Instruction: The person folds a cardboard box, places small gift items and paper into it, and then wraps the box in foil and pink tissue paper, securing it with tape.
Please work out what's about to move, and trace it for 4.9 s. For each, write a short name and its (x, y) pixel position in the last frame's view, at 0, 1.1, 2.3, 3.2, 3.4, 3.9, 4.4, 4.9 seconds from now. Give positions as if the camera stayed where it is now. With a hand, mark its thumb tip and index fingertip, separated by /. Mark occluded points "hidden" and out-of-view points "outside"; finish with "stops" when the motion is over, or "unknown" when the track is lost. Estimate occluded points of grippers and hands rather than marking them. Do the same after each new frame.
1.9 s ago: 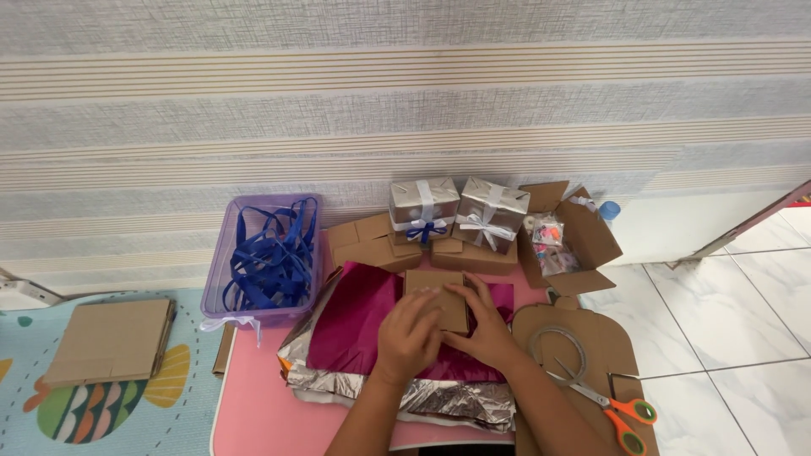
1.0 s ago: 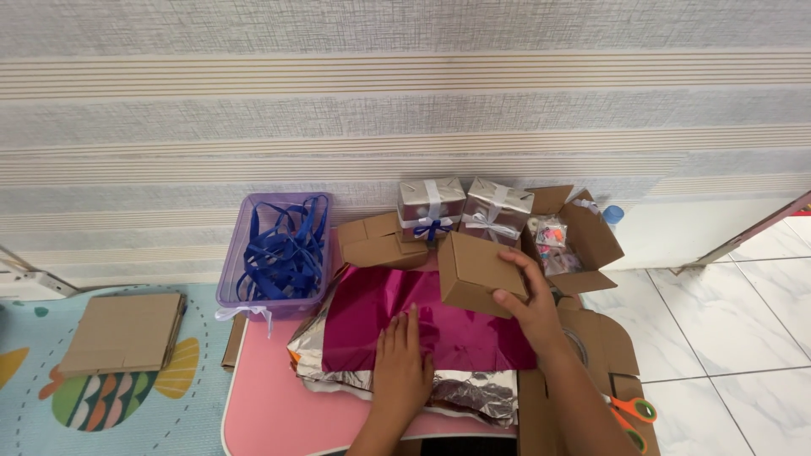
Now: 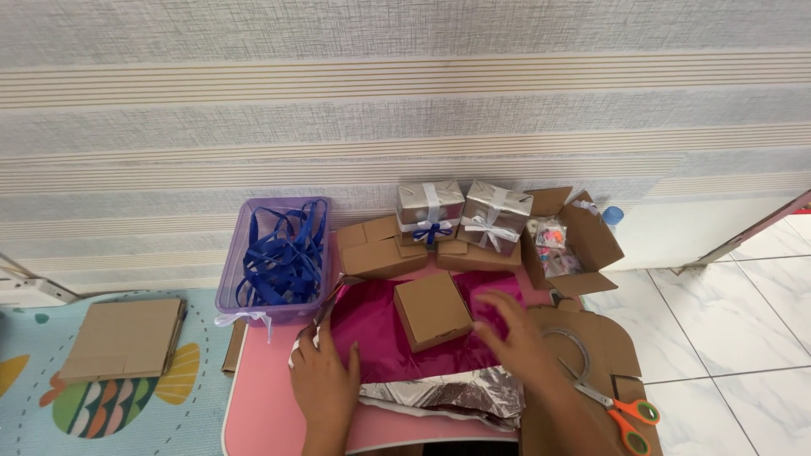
small brown cardboard box: (432, 310) (442, 334) (464, 357) (462, 358) (472, 353) (473, 355) (455, 341) (455, 341)
magenta and silver foil wrapping sheet: (412, 339) (456, 345) (472, 311) (467, 308) (467, 308) (464, 310) (447, 299) (443, 301)
left hand: (353, 345)/(325, 318) (422, 390)/(431, 389) (409, 361)/(428, 305) (419, 361)/(421, 316) (433, 352)/(428, 325) (432, 290)/(418, 258) (407, 276)/(396, 261) (415, 403)/(440, 367)
right hand: (475, 324)/(476, 299) (470, 361)/(465, 331) (518, 401)/(479, 359) (481, 416)/(475, 363) (488, 407)/(486, 359) (492, 411)/(488, 367) (501, 394)/(491, 381) (498, 389)/(488, 381)

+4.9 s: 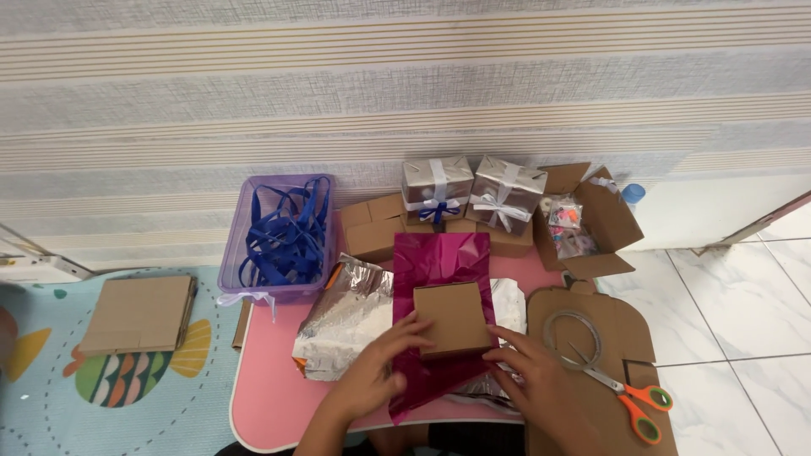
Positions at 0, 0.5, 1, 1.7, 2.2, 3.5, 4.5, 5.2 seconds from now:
small brown cardboard box: (451, 319) (452, 317) (447, 303) (447, 303) (447, 303) (466, 302) (468, 307) (472, 311)
magenta and silver foil wrapping sheet: (440, 279) (442, 278) (444, 278) (446, 279) (446, 314) (455, 315) (458, 299) (461, 297)
left hand: (406, 381)/(436, 345) (428, 390)/(431, 366) (418, 339)/(420, 337) (413, 339)/(412, 334) (410, 309)/(411, 301) (487, 360)/(473, 284) (482, 371)/(473, 297) (481, 357)/(472, 296)
right hand: (496, 368)/(486, 360) (493, 361)/(486, 353) (497, 340)/(493, 339) (499, 349)/(499, 322) (498, 323)/(496, 303) (486, 314)/(489, 282) (480, 260)/(498, 254) (489, 259)/(488, 241)

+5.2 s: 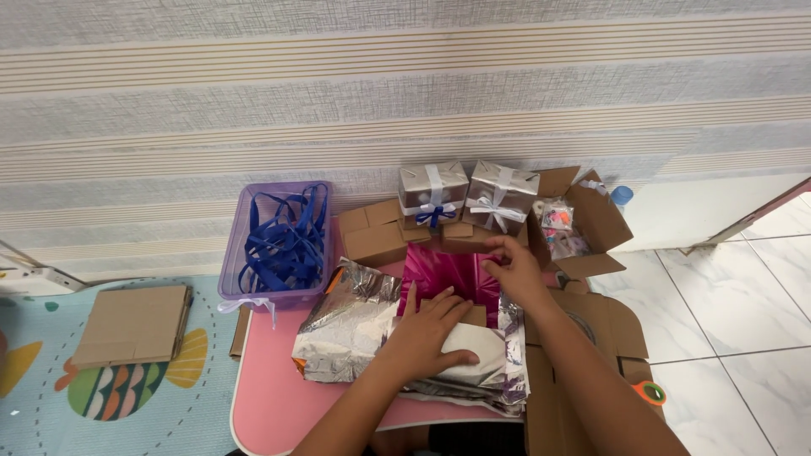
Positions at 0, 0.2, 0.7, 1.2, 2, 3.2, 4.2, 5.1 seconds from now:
magenta and silver foil wrapping sheet: (459, 301) (461, 300) (460, 301) (458, 302) (452, 317) (456, 339) (442, 345) (440, 329)
left hand: (480, 362)/(470, 300) (478, 353)/(470, 302) (477, 343)/(475, 310) (486, 353)/(467, 312) (492, 350)/(474, 314) (455, 342)/(453, 292) (385, 334)/(401, 340) (449, 373)/(440, 342)
right hand: (485, 263)/(484, 245) (487, 265)/(476, 253) (475, 265)/(471, 266) (468, 265)/(468, 268) (462, 270)/(460, 269) (475, 319)/(473, 319) (465, 390)/(467, 337) (469, 319)/(470, 320)

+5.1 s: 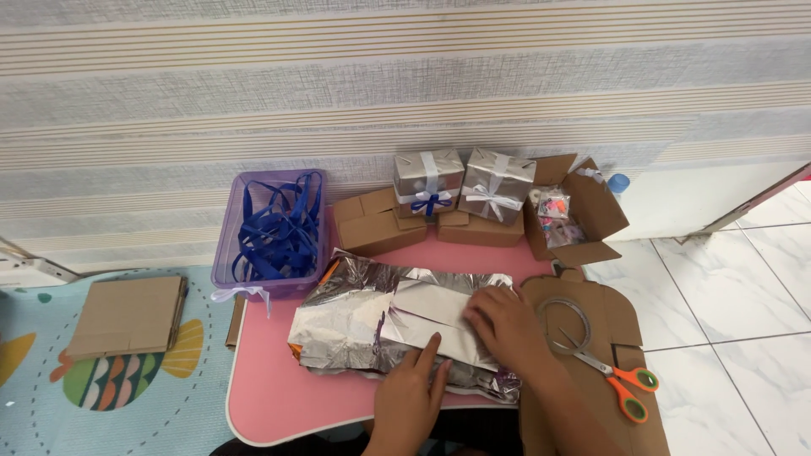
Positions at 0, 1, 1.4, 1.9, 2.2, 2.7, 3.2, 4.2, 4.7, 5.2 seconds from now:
magenta and silver foil wrapping sheet: (438, 322) (451, 309) (455, 313) (455, 313) (455, 309) (451, 311) (455, 311) (450, 309) (440, 310) (433, 310)
left hand: (448, 365)/(439, 335) (433, 332)/(387, 289) (439, 327)/(411, 294) (442, 322)/(420, 288) (443, 318)/(411, 285) (453, 325)/(418, 282) (440, 319)/(422, 282) (458, 323)/(423, 284) (443, 323)/(394, 286) (440, 336)/(442, 325)
right hand: (468, 311)/(469, 312) (471, 324)/(491, 272) (476, 329)/(487, 276) (459, 340)/(484, 279) (454, 341)/(485, 277) (471, 327)/(490, 278) (478, 319)/(489, 279) (470, 316)/(485, 277) (470, 341)/(452, 319) (469, 341)/(452, 321)

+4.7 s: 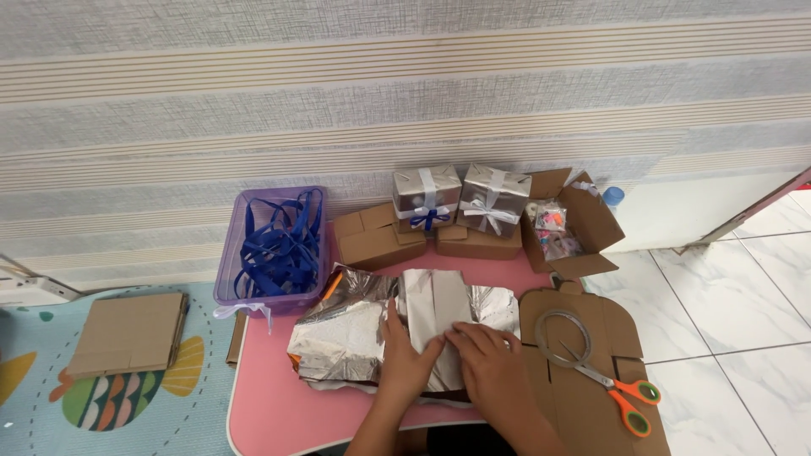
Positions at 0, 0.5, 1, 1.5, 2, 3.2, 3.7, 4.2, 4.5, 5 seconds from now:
left hand: (439, 337)/(390, 300) (435, 350)/(437, 339) (421, 401)/(437, 346) (406, 390)/(434, 345) (411, 386)/(436, 349) (425, 357)/(429, 339) (423, 355)/(428, 328) (419, 352)/(423, 324) (418, 351)/(425, 336) (429, 350)/(433, 336)
right hand: (465, 355)/(447, 333) (465, 355)/(448, 335) (467, 395)/(444, 347) (472, 387)/(443, 347) (451, 405)/(441, 350) (462, 362)/(456, 328) (455, 370)/(446, 335) (464, 356)/(441, 331) (457, 356)/(440, 335) (449, 353)/(441, 331)

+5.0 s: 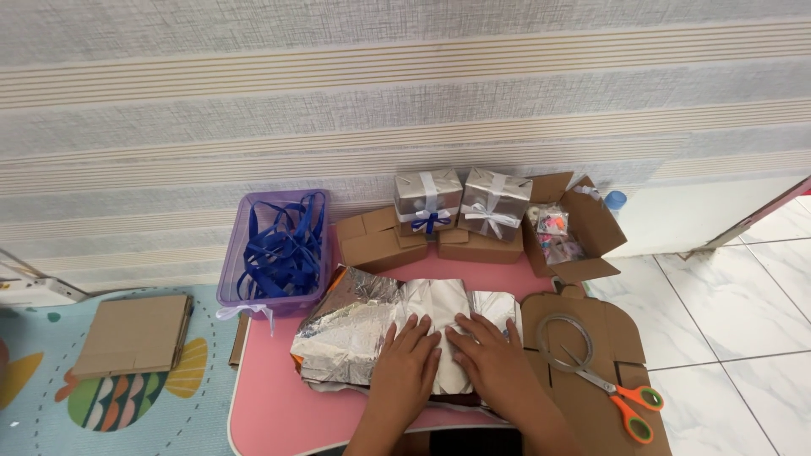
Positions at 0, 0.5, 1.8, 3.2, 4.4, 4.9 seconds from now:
left hand: (437, 353)/(440, 338) (440, 351)/(440, 336) (443, 350)/(442, 326) (442, 350)/(441, 316) (443, 347)/(447, 326) (443, 346)/(447, 326)
right hand: (457, 356)/(448, 334) (455, 349)/(446, 331) (460, 340)/(450, 320) (470, 339)/(447, 324) (619, 391)/(610, 375) (628, 410)/(612, 387)

